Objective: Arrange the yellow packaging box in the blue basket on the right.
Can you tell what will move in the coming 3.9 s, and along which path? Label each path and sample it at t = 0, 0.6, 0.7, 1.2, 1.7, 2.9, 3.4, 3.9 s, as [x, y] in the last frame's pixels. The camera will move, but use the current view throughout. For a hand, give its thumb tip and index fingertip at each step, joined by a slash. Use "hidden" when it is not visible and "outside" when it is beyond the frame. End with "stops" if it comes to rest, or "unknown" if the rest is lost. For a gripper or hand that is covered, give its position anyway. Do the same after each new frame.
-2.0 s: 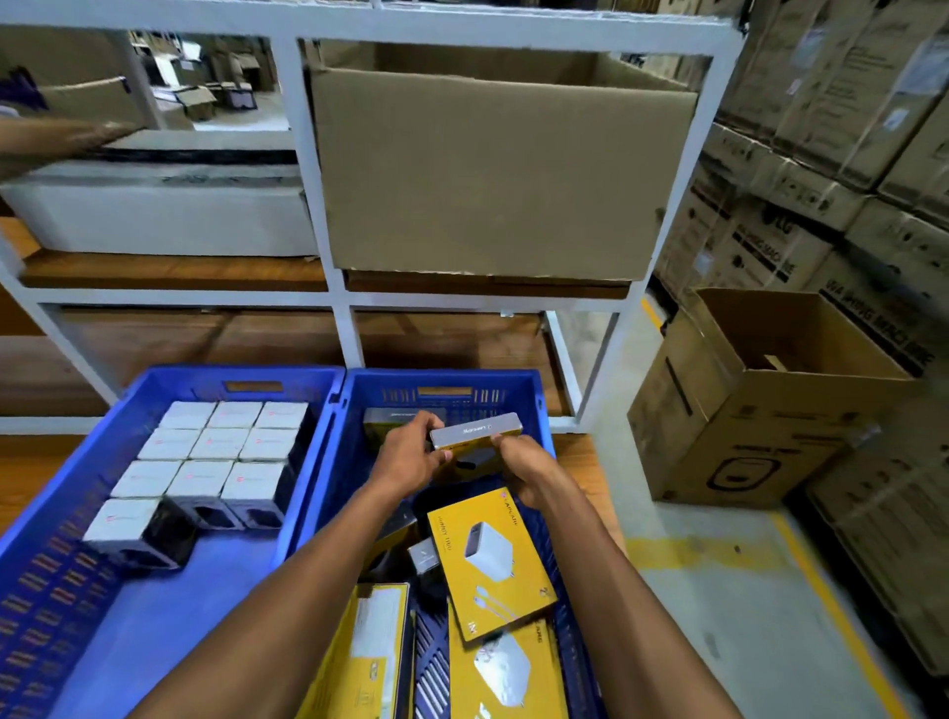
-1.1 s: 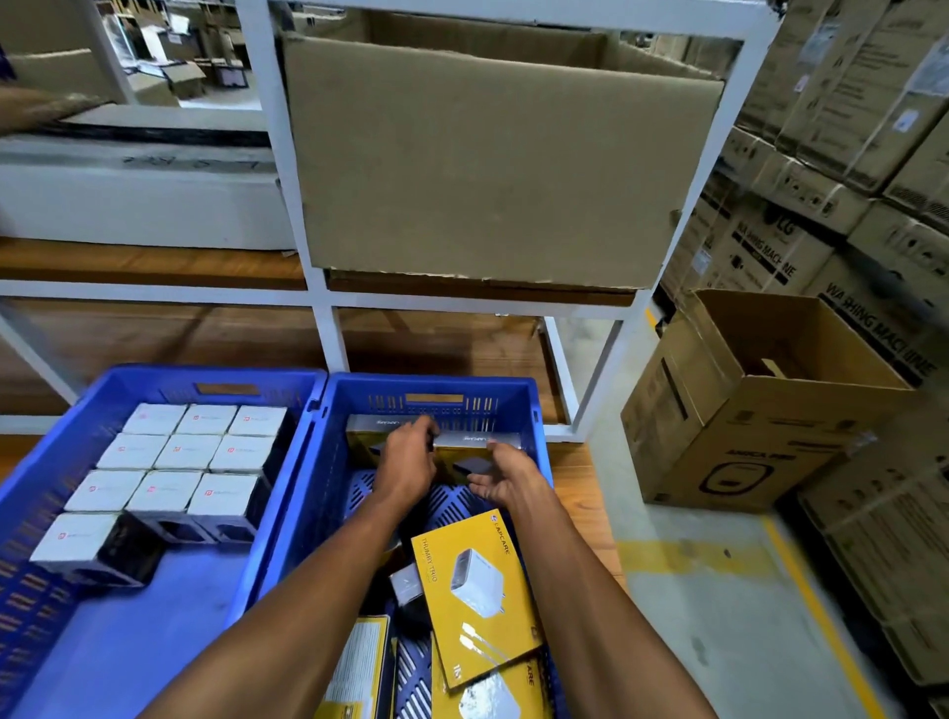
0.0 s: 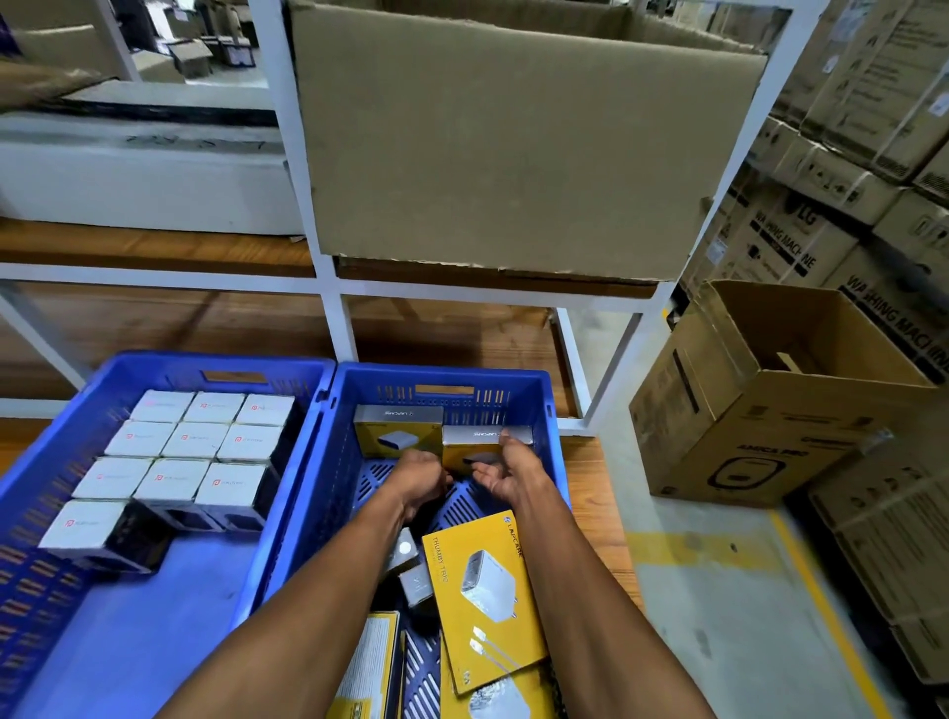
left hand: [442, 482]/[450, 476] [442, 446]/[437, 427] [436, 448]/[444, 414] [436, 431]/[461, 411] [428, 436]/[449, 417] [448, 455]/[453, 429] [438, 452]/[460, 427] [445, 440]/[454, 411]
right hand: [496, 433]/[488, 444] [490, 436]/[489, 443] [489, 437]/[486, 444] [487, 430]/[481, 442] [494, 415]/[487, 447] [495, 424]/[481, 440] [502, 459]/[490, 459] [508, 444]/[497, 454]

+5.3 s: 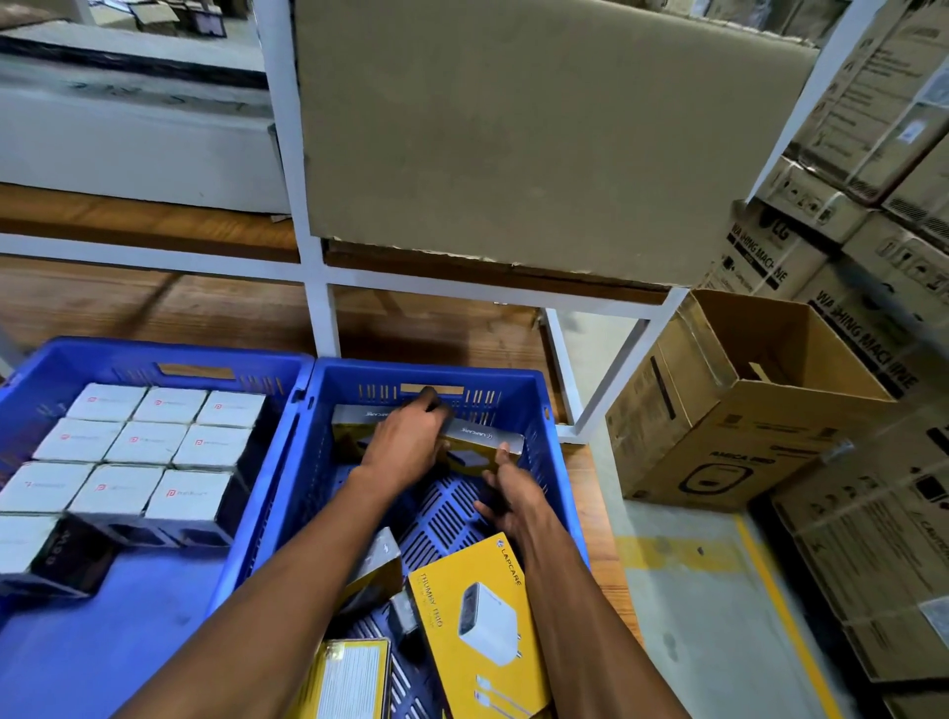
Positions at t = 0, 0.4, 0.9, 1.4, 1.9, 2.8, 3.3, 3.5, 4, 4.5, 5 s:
yellow charger box: [479, 443] [479, 440] [482, 411] [484, 423] [481, 431] [477, 445] stops
yellow charger box: [482, 630] [482, 630] [482, 630] [482, 630] [482, 630] [482, 630] [481, 641] [481, 648] [479, 640] [426, 536] [403, 478]
left hand: [440, 442]/[446, 416] [448, 439]/[447, 409] [455, 416]/[454, 387] [453, 429]/[462, 405] [437, 449]/[461, 412] [403, 473]/[411, 464] [488, 565]/[467, 526] [477, 553]/[459, 531] [446, 551]/[436, 527] [376, 484]/[383, 484] [364, 459]/[353, 428]
right hand: [502, 442]/[483, 464] [501, 440]/[481, 460] [511, 418]/[497, 431] [495, 436]/[484, 438] [494, 448]/[487, 445] [478, 475]/[466, 461] [459, 504]/[465, 538] [457, 530]/[471, 537] [471, 545]/[496, 506] [507, 498]/[498, 480] [463, 472]/[463, 436]

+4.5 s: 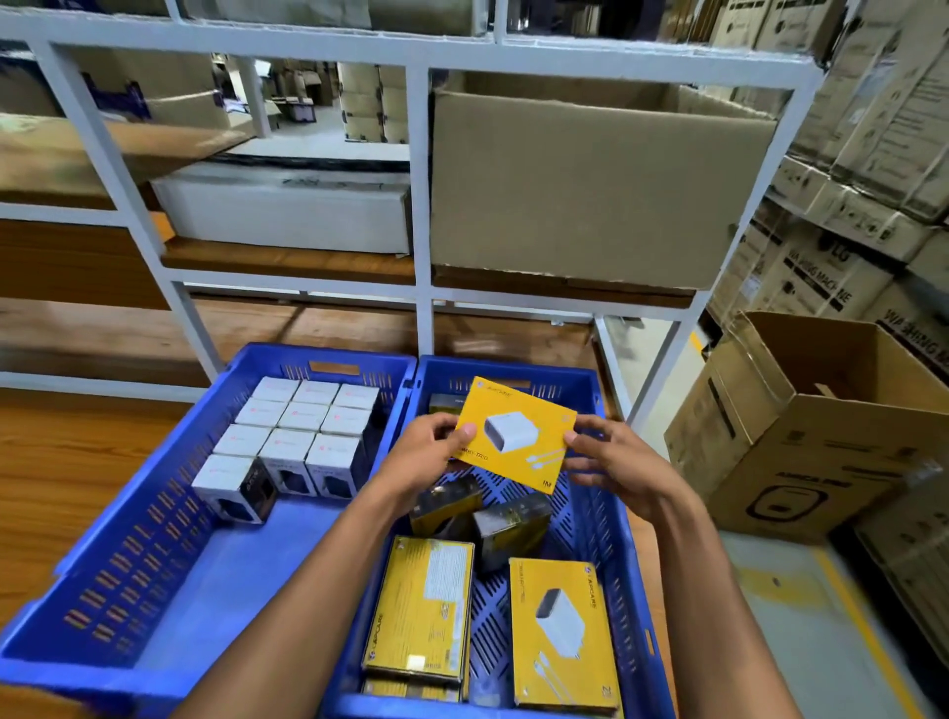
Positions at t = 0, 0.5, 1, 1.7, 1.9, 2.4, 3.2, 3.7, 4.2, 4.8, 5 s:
yellow charger box: [513, 434] [495, 406] [485, 418] [476, 414] [465, 410] stops
yellow charger box: [513, 529] [513, 529] [513, 529] [513, 529] [513, 529] [513, 529] [523, 499] [512, 444] [538, 417] [534, 424] [538, 436]
left hand: [473, 424]/[476, 429] [459, 418]/[451, 396] [431, 429]/[444, 401] [446, 434]/[453, 419] [448, 459]/[449, 453] [457, 463]/[459, 456] [533, 481]/[522, 459] [498, 413]/[488, 410] [500, 405]/[503, 419] [512, 422]/[508, 404] [518, 429]/[516, 411]
right hand: [565, 435]/[558, 427] [531, 431]/[531, 403] [503, 444]/[507, 417] [500, 455]/[490, 450] [499, 455]/[489, 455] [506, 456]/[499, 447] [545, 425]/[537, 423] [502, 491]/[525, 412] [548, 407]/[547, 400] [550, 441]/[575, 416] [550, 468]/[553, 462]

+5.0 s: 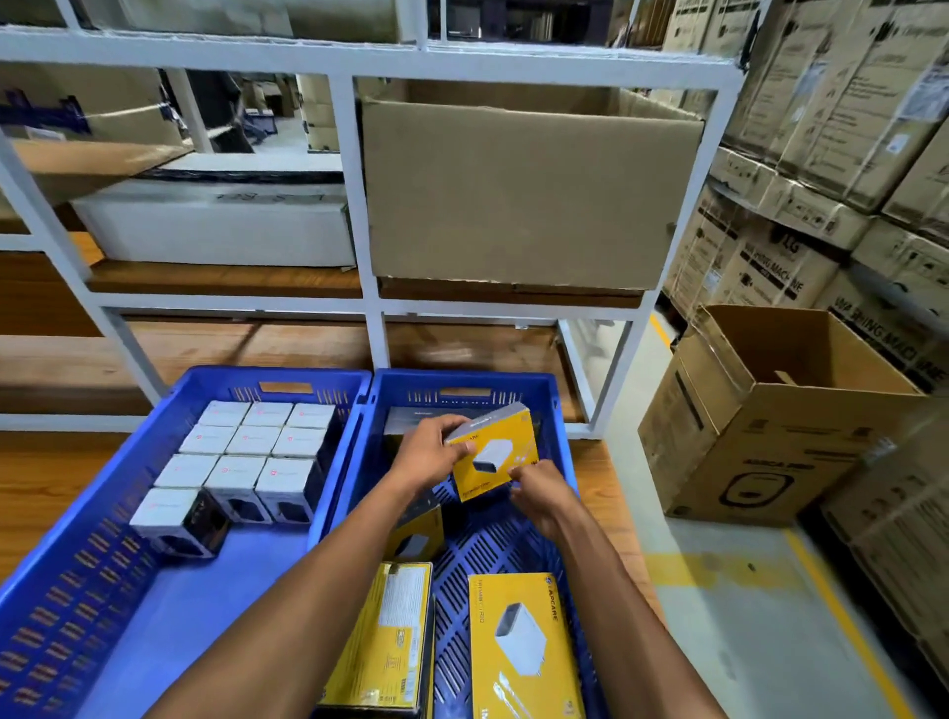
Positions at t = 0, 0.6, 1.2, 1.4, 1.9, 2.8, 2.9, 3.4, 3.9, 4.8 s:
yellow charger box: [492, 451] [509, 447] stops
yellow charger box: [417, 531] [417, 531] [417, 531] [417, 531] [417, 531] [430, 498] [429, 493] [453, 442] [450, 484] [439, 461]
left hand: [476, 444]/[474, 425] [475, 439]/[489, 417] [484, 436]/[489, 425] [472, 430]/[481, 412] [468, 453]/[476, 434] [432, 446]/[422, 421] [425, 436]/[415, 415] [410, 441]/[397, 415] [433, 454]/[415, 383] [402, 452]/[408, 429]
right hand: [512, 481]/[514, 475] [510, 474]/[504, 469] [489, 474]/[484, 461] [499, 469]/[507, 451] [502, 482]/[479, 465] [445, 494]/[449, 460] [442, 487]/[445, 463] [474, 459]/[472, 458] [465, 459]/[465, 445] [458, 491]/[459, 474]

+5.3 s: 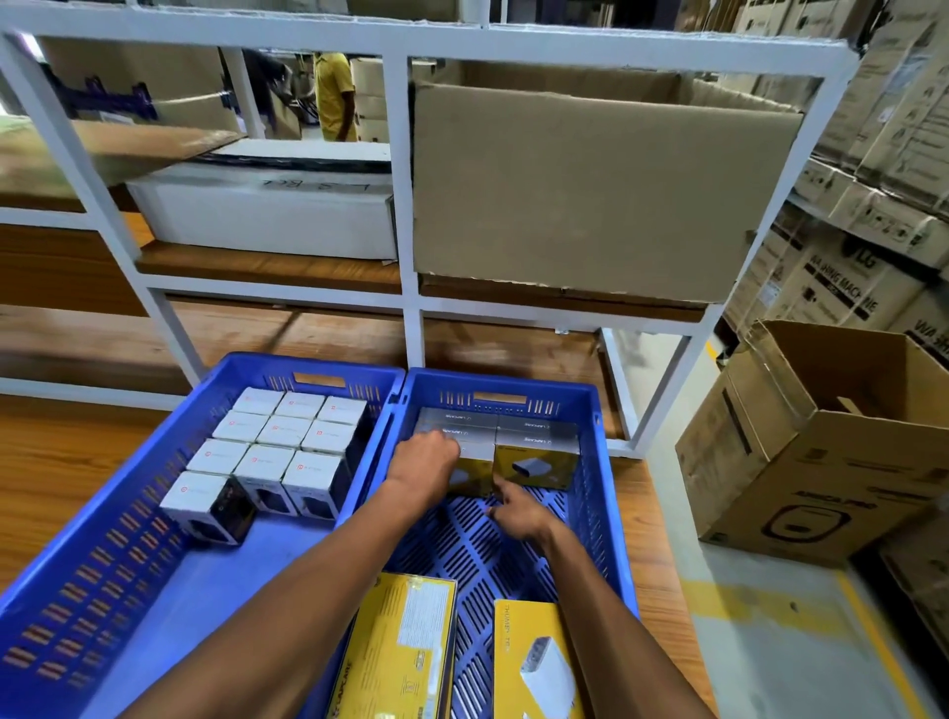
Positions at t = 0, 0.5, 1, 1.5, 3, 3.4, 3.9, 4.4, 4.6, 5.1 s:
yellow charger box: [463, 461] [438, 464] stops
yellow charger box: [541, 674] [541, 674] [545, 670] [502, 510] [546, 471] [546, 467] [544, 469] [537, 503] stops
yellow charger box: [397, 651] [397, 651] [397, 651] [397, 651] [397, 651] [397, 651] [397, 651] [403, 641] [401, 639] [503, 536]
left hand: [441, 467]/[438, 450] [552, 601]/[535, 581] [552, 631]/[532, 589] [463, 479]/[476, 467] [506, 469]/[516, 440] [504, 475]/[513, 450] [489, 488]/[501, 479] [442, 506]/[465, 514] [428, 498]/[447, 508] [446, 513]/[462, 471]
right hand: [493, 514]/[490, 480] [532, 499]/[518, 488] [540, 526]/[533, 516] [522, 495]/[532, 489] [556, 506]/[558, 483] [546, 513]/[563, 466] [554, 510]/[559, 485] [411, 616]/[450, 580] [424, 582]/[441, 594] [489, 548]/[454, 547]

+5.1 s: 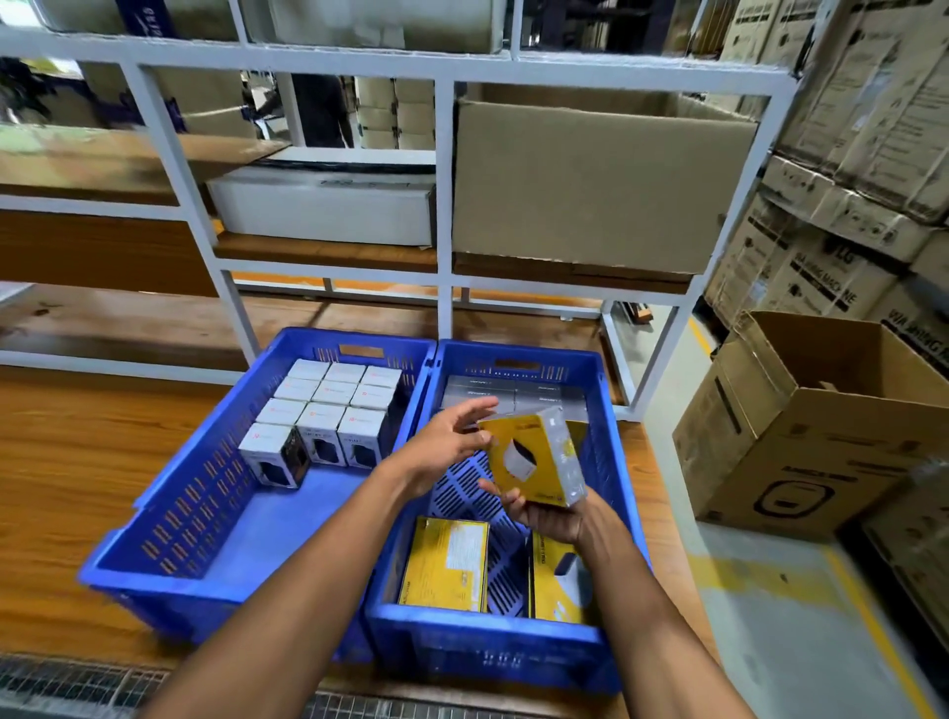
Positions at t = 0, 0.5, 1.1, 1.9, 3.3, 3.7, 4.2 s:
yellow charger box: [531, 457] [513, 439] [516, 436] [490, 458] [479, 428] [475, 435] [475, 435]
left hand: [487, 436]/[498, 406] [479, 411]/[484, 395] [502, 464]/[503, 439] [475, 451]/[482, 422] [467, 450]/[472, 429] [503, 532]/[473, 520] [493, 557]/[474, 517]
right hand: [520, 465]/[492, 467] [558, 421]/[526, 437] [538, 421]/[539, 410] [534, 480]/[536, 465] [515, 469]/[509, 466] [499, 507]/[492, 516] [510, 511]/[484, 517]

